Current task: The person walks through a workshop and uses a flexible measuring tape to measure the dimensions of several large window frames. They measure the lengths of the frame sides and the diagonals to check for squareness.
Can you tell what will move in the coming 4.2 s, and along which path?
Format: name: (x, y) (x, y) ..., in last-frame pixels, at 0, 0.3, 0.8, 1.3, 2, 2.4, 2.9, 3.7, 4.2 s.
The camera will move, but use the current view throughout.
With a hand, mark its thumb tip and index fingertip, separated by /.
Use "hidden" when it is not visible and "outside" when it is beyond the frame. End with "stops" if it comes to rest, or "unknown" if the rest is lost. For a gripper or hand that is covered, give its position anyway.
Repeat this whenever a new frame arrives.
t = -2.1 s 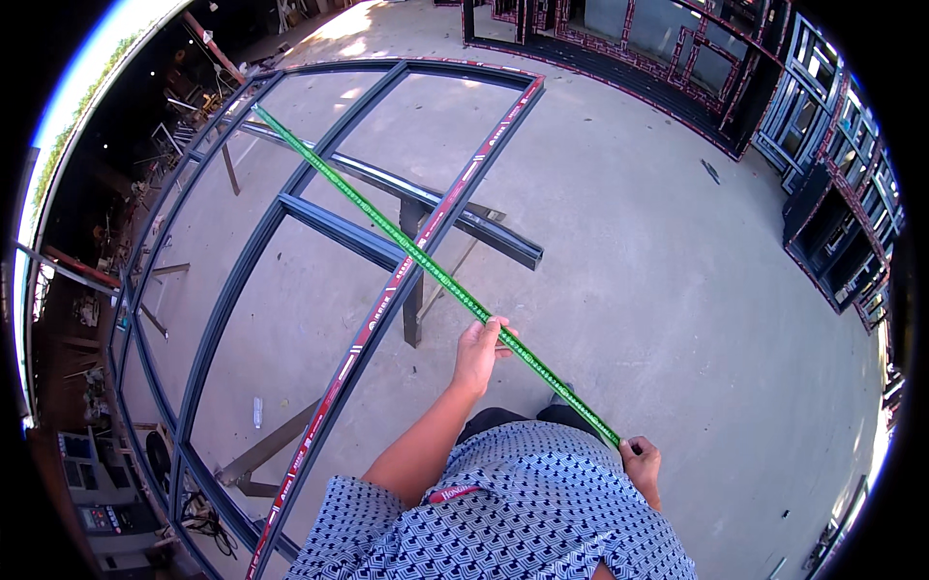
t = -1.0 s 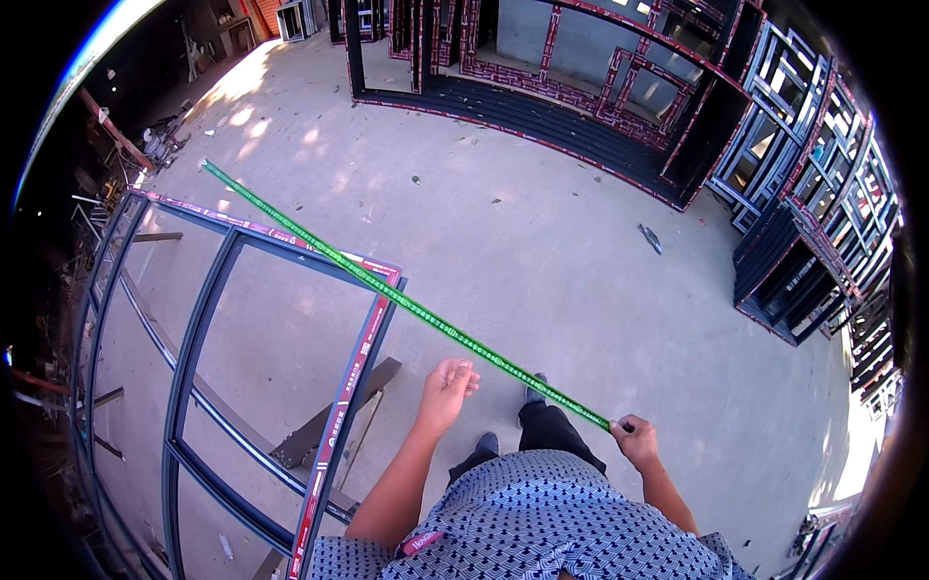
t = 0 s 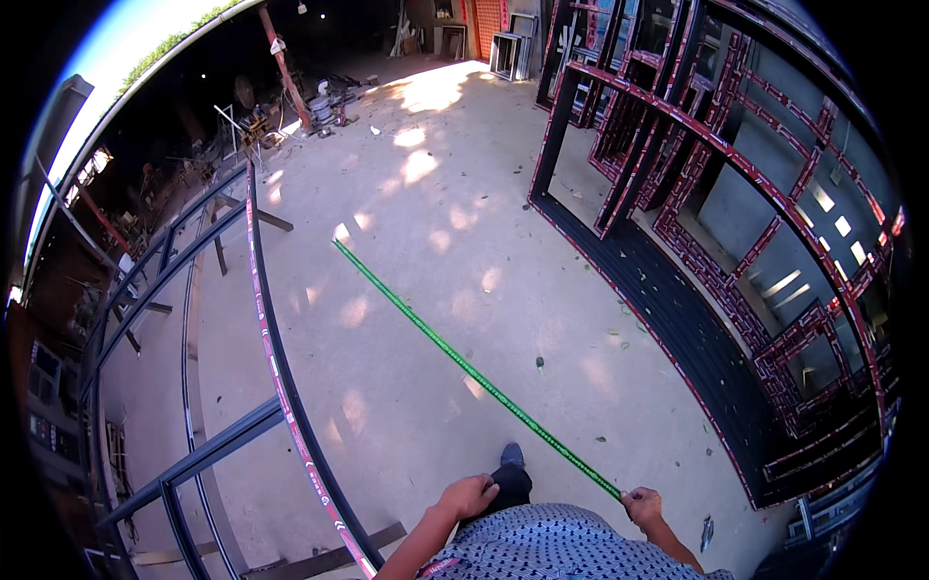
green tape measure: (472, 371) (457, 317) (431, 215) (381, 170) (386, 121) (373, 114) (372, 96) (371, 82) (367, 73)
left hand: (497, 486)/(489, 485) (498, 327)/(493, 332) (387, 351)/(392, 353) (392, 239)/(393, 246) (384, 168)/(382, 171) (382, 147)/(381, 149) (374, 98)/(375, 100) (375, 85)/(376, 88) (380, 65)/(378, 70)
right hand: (624, 493)/(629, 499) (615, 417)/(623, 424) (555, 250)/(562, 256) (493, 181)/(499, 185) (460, 119)/(466, 122) (441, 101)/(446, 102) (428, 89)/(433, 90) (411, 69)/(414, 69) (401, 62)/(404, 62)

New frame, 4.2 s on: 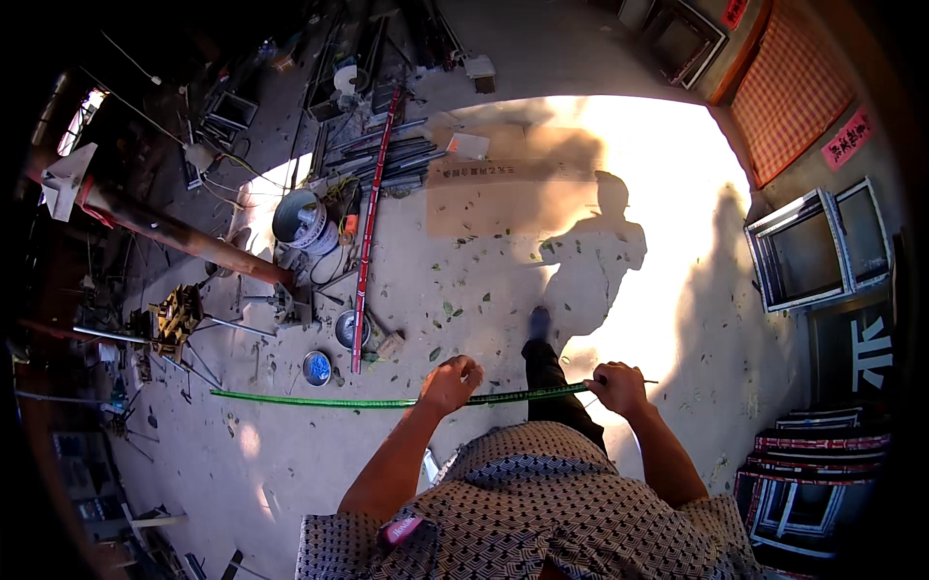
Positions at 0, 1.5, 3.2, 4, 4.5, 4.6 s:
green tape measure: (414, 403) (423, 67) (409, 50) (406, 77) stops
long dark aluminium profile with red film: (369, 217) (369, 217) (369, 217) (369, 217) (412, 205) (407, 206)
left hand: (482, 370)/(471, 369) (437, 68)/(432, 74) (441, 33)/(444, 38) (421, 82)/(429, 84) (392, 119)/(394, 123) (391, 120)/(392, 122)
right hand: (588, 384)/(601, 385) (471, 34)/(475, 35) (411, 29)/(412, 27) (408, 64)/(410, 62) stops

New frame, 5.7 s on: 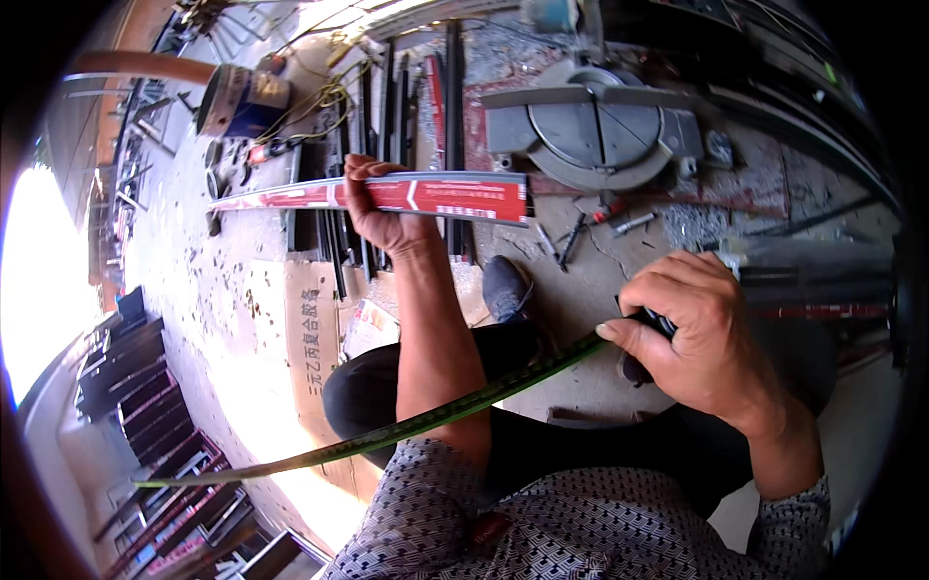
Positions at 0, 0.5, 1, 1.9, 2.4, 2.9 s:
green tape measure: (406, 428) (355, 444) (356, 460) (304, 476) (396, 460) (452, 443)
long dark aluminium profile with red film: (341, 193) (301, 198) (300, 203) (120, 165) (131, 108) (194, 95)
left hand: (350, 176)/(351, 155) (335, 164)/(342, 175) (363, 161)/(369, 172) (401, 180)/(398, 180) (409, 197)/(408, 198) (399, 199)/(392, 195)
right hand: (614, 327)/(642, 316) (614, 329)/(637, 321) (618, 354)/(640, 346) (595, 362)/(616, 345) (599, 371)/(625, 347) (591, 364)/(621, 344)

